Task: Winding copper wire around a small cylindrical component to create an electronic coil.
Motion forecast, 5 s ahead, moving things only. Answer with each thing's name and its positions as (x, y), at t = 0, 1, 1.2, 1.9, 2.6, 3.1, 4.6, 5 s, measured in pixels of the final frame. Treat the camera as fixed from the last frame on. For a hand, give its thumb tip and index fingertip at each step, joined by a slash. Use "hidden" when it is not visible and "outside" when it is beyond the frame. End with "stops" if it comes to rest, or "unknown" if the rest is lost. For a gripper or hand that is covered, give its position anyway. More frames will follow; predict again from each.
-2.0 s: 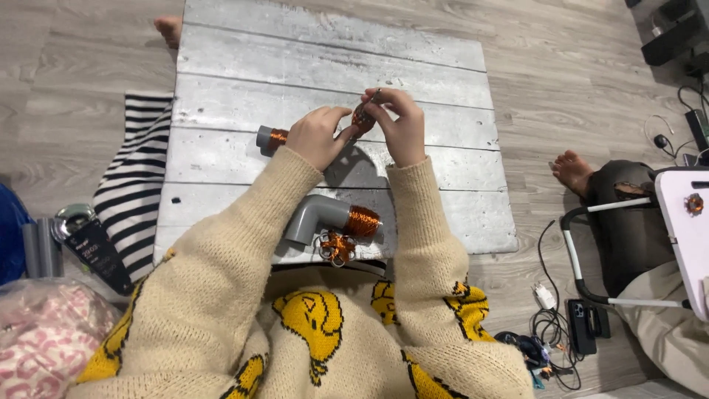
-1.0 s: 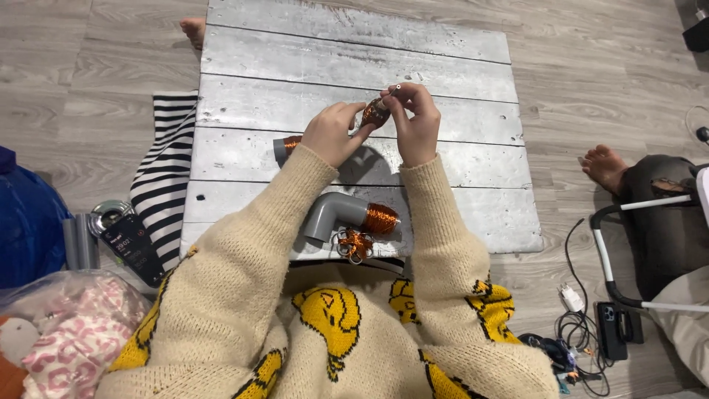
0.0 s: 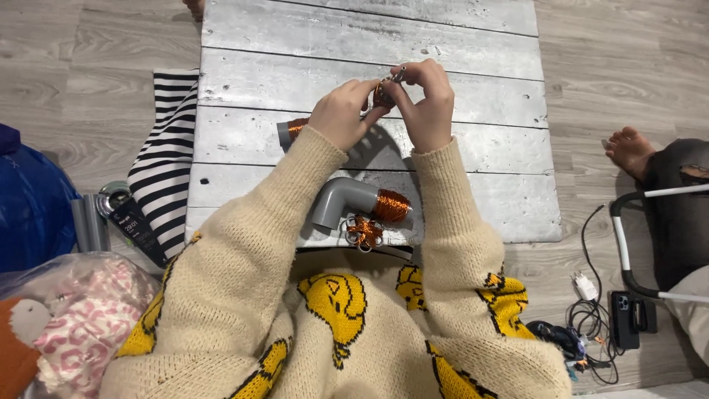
left hand: (381, 107)/(378, 81) (378, 99)/(373, 95) (393, 114)/(378, 87) (390, 111)/(381, 88) (395, 112)/(381, 86) (394, 108)/(385, 81) stops
right hand: (387, 83)/(396, 76) (405, 76)/(405, 63) (401, 77)/(406, 60) (404, 72)/(406, 61) (433, 94)/(446, 88) (364, 371)/(391, 338) (402, 85)/(403, 66) (403, 90)/(408, 86)

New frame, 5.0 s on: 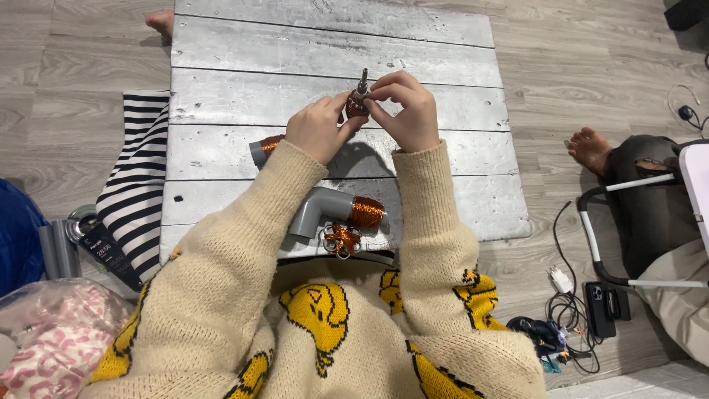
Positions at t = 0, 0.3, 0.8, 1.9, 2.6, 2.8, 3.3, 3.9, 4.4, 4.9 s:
right hand: (368, 103)/(372, 100) (367, 106)/(372, 106) (365, 110)/(369, 108) (367, 112)/(368, 109) (372, 110)/(372, 107) (374, 111)/(374, 106) (365, 106)/(367, 100) (370, 96)/(377, 95) (364, 99)/(366, 79) (364, 96)/(369, 86)

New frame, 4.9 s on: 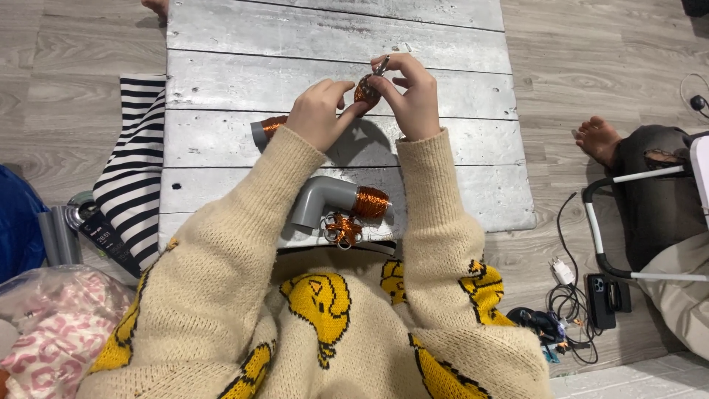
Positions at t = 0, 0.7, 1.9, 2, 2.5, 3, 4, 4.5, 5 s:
small copper-wound motor armature: (369, 89) (368, 89) (368, 94) (367, 95) (370, 90) (376, 86) (384, 78) (392, 77) (376, 83)
straight gray pipe spool with copper wire: (269, 131) (269, 131) (276, 149) (274, 146) (276, 138) (284, 131) (275, 117) (274, 134) (279, 134)
left hand: (362, 104)/(352, 83) (357, 102)/(349, 81) (359, 112)/(352, 87) (358, 109)/(351, 89) (358, 107)/(352, 86) (366, 104)/(360, 83) (353, 91)/(348, 83) (354, 93)/(355, 84) (374, 103)/(362, 80)
right hand: (370, 80)/(376, 69) (374, 75)/(374, 61) (366, 74)/(384, 67) (365, 76)/(379, 65) (371, 76)/(379, 71) (373, 71)/(388, 69) (382, 61)/(385, 45) (401, 53)/(400, 41) (368, 62)/(396, 71)

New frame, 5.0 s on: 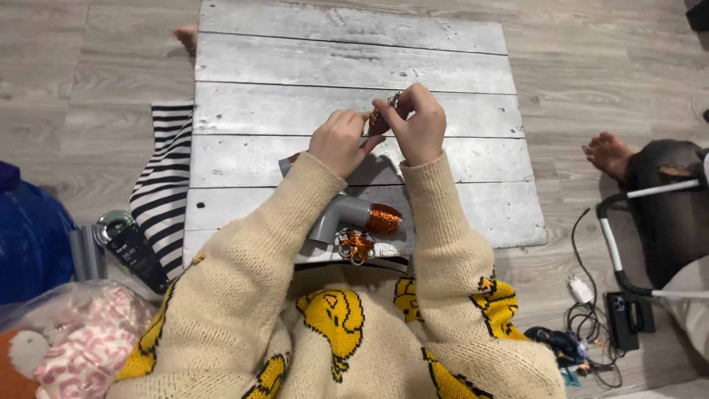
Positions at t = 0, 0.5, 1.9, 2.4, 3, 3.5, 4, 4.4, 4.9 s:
right hand: (373, 102)/(399, 110) (390, 105)/(389, 104) (379, 109)/(391, 114) (393, 105)/(393, 105) (381, 110)/(383, 105) (377, 101)/(394, 103) (378, 110)/(378, 103) (374, 106)/(388, 107) (383, 104)/(394, 105)

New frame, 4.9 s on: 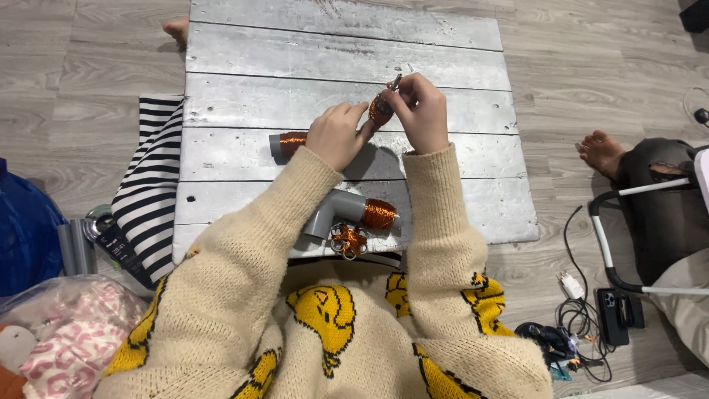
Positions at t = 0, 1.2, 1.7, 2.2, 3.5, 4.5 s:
straight gray pipe spool with copper wire: (289, 146) (289, 163) (292, 157) (294, 153) (289, 151) hidden
left hand: (371, 122)/(365, 105) (370, 126)/(364, 106) (368, 120)/(364, 104) (375, 124)/(368, 100) (367, 125)/(361, 110) (373, 132)/(362, 122)

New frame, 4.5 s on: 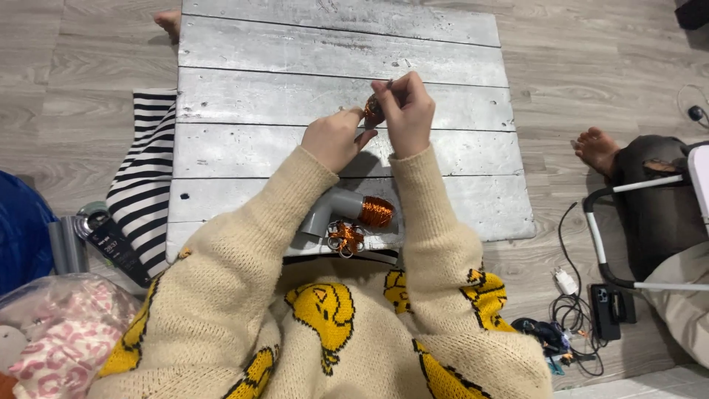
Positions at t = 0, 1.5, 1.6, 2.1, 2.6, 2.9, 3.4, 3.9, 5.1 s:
left hand: (368, 127)/(357, 117) (374, 124)/(366, 97) (373, 121)/(368, 98) (366, 120)/(359, 102) stops
right hand: (374, 83)/(390, 95) (374, 86)/(386, 82) (380, 92)/(382, 73) (385, 84)/(394, 86) (388, 81)/(405, 88) (374, 88)/(397, 90) (387, 89)/(390, 84) (383, 95)/(384, 81) (383, 95)/(389, 85)

